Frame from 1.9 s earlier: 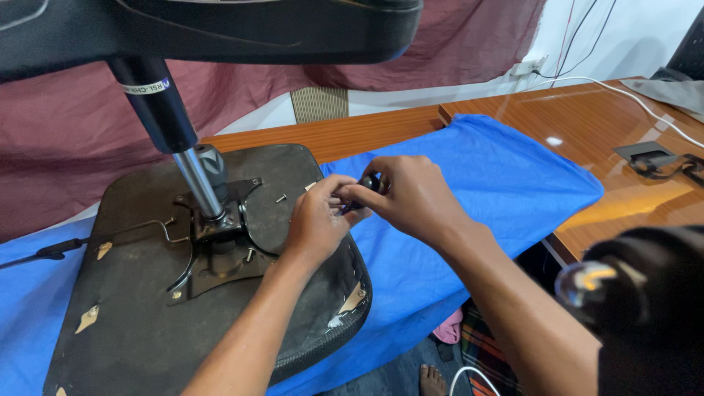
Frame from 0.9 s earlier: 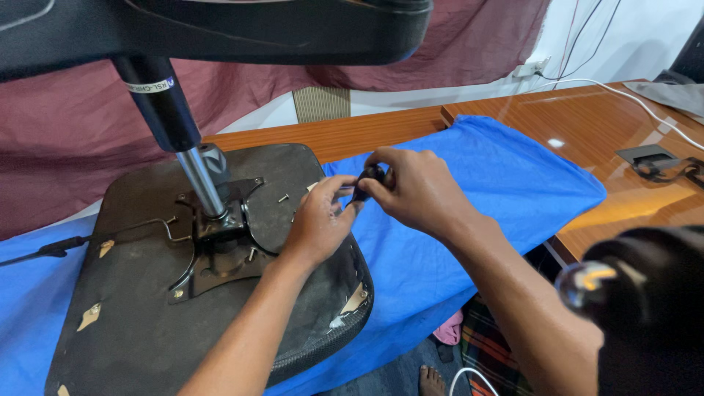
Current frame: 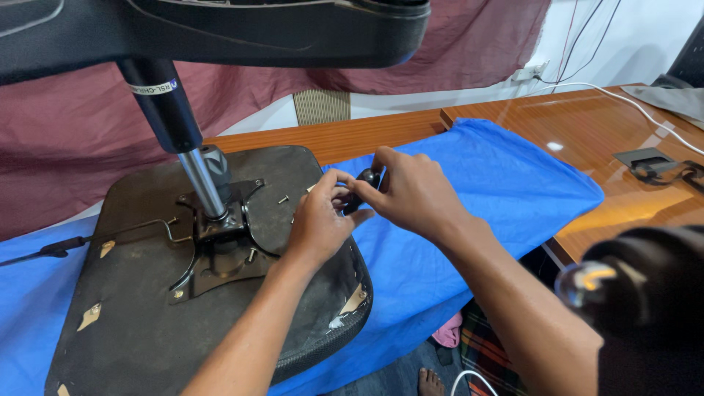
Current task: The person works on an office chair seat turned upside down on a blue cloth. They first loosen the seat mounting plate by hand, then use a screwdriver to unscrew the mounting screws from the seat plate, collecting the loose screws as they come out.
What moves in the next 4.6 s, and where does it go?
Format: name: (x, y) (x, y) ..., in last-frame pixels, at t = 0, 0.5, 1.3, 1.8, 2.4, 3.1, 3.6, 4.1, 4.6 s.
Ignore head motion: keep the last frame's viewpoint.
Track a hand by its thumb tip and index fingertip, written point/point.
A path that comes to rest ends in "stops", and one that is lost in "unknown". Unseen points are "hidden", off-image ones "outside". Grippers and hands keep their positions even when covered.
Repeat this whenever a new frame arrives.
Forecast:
right hand: (353, 183)/(379, 180) (352, 181)/(385, 185) (350, 186)/(383, 183) (350, 192)/(375, 182) (353, 187)/(372, 183) (353, 197)/(373, 186) (356, 187)/(374, 180) (348, 186)/(382, 189) (349, 180)/(387, 205)

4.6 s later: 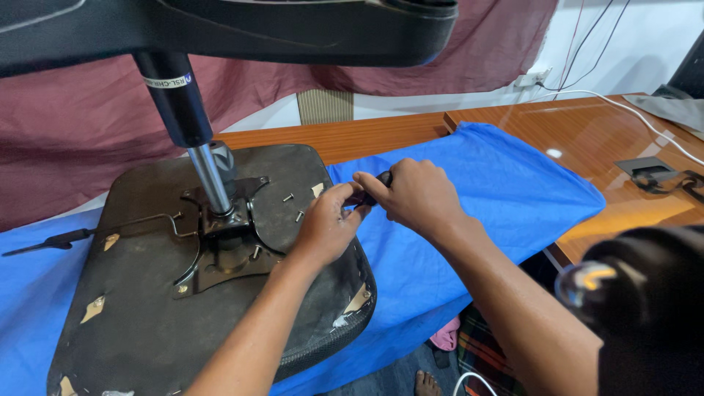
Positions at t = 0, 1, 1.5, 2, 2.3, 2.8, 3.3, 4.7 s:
black-handled screwdriver: (370, 192) (351, 177) (355, 196) (337, 187) (334, 191) (325, 197) (334, 207) (313, 198)
black office chair seat with base: (225, 238) (225, 238) (239, 229) (230, 234) (232, 232) (211, 245) stops
small silver screw: (253, 294) (253, 294) (253, 294) (253, 294) (253, 294) (253, 294) (253, 294) (328, 248)
left hand: (366, 208)/(366, 192) (254, 258)/(243, 245) (218, 268)/(199, 259) (176, 323)/(109, 322) (186, 327)/(112, 322) (159, 349)/(77, 349) (143, 347)/(68, 337) (263, 287)/(262, 283)
right hand: (358, 178)/(395, 205) (359, 181)/(350, 188) (342, 210)/(351, 215) (332, 207)/(334, 201) (326, 209)/(324, 204) (316, 214)/(317, 216) (324, 224)/(324, 226) (306, 212)/(315, 220)

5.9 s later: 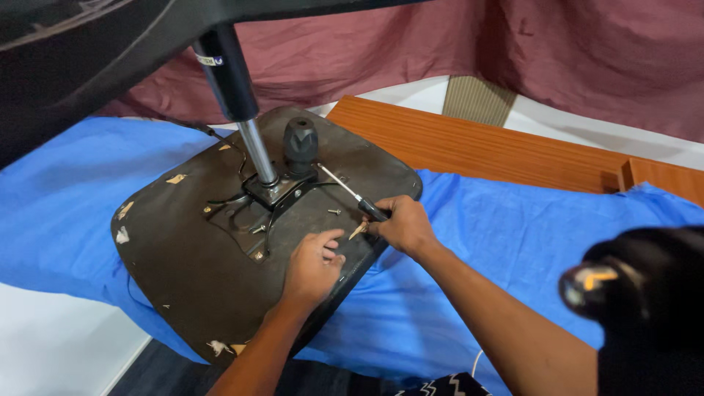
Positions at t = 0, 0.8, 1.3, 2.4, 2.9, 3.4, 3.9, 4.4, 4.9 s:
black-handled screwdriver: (365, 205) (360, 209) (357, 210) (368, 206) (366, 204) (365, 204) (365, 204) (367, 204) (389, 183)
left hand: (342, 258)/(341, 231) (352, 269)/(360, 235) (353, 275)/(358, 237) (357, 229)/(355, 222) (358, 234)/(353, 216) (361, 234)/(349, 222) (358, 230)/(347, 227) (362, 232)/(352, 228) (364, 232)/(360, 213)
right hand: (368, 229)/(369, 220) (371, 227)/(367, 215) (366, 229)/(363, 215) (373, 226)/(370, 213) (371, 226)/(368, 216) (371, 226)/(368, 218) (369, 228)/(367, 218) (370, 226)/(368, 218) (388, 204)/(391, 203)

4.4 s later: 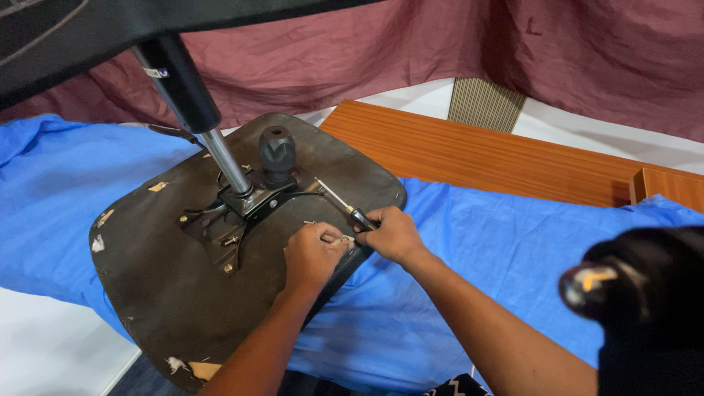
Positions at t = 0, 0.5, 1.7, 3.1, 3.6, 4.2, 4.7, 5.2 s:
black-handled screwdriver: (359, 216) (380, 196) (341, 223) (333, 225) (360, 199) (347, 174) (341, 181) (339, 184)
left hand: (350, 245)/(341, 240) (351, 245)/(349, 225) (343, 246)/(327, 222) (342, 259)/(338, 246) (350, 254)/(335, 237) (339, 230)/(338, 221) (343, 236)/(343, 229) (345, 240)/(344, 233)
right hand: (360, 239)/(360, 230) (377, 218)/(381, 217) (345, 244)/(348, 235) (341, 241)/(350, 225) (374, 219)/(379, 201) (334, 167)/(356, 146) (323, 180)/(343, 153) (321, 187)/(340, 160)

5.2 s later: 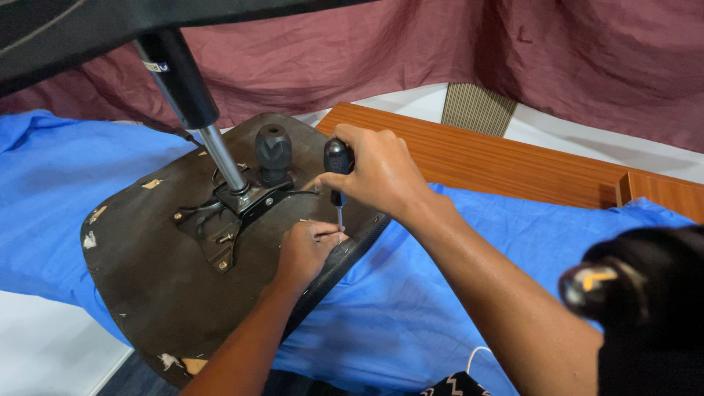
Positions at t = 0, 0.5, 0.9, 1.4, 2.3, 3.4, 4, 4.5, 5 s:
left hand: (342, 238)/(340, 231) (340, 244)/(338, 224) (340, 242)/(338, 226) (340, 241)/(341, 229) (343, 236)/(336, 231) (346, 203)/(330, 191) (338, 188)/(308, 155) (334, 186)/(309, 152) (345, 187)/(322, 144)
right hand: (320, 183)/(339, 157) (320, 174)/(345, 152) (319, 180)/(341, 157) (320, 184)/(345, 162) (322, 165)/(322, 137) (319, 164)/(337, 146) (322, 167)/(315, 144) (323, 174)/(313, 150) (325, 162)/(325, 142)

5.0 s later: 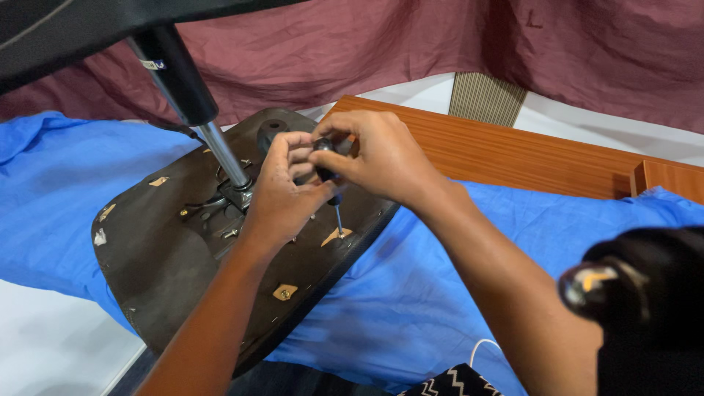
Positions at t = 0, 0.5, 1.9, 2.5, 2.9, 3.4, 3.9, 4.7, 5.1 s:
left hand: (338, 182)/(315, 140) (342, 187)/(317, 147) (320, 162)/(303, 145) (341, 155)/(339, 127) (340, 157)/(338, 127) (328, 165)/(312, 154) (320, 163)/(324, 140) (332, 163)/(329, 138) (328, 169)/(333, 144)
right hand: (315, 158)/(316, 137) (322, 165)/(335, 143) (315, 193)/(333, 169) (327, 191)/(324, 173) (325, 192)/(330, 171) (323, 198)/(343, 177) (325, 196)/(316, 174) (325, 197)/(321, 180) (322, 193)/(320, 181)

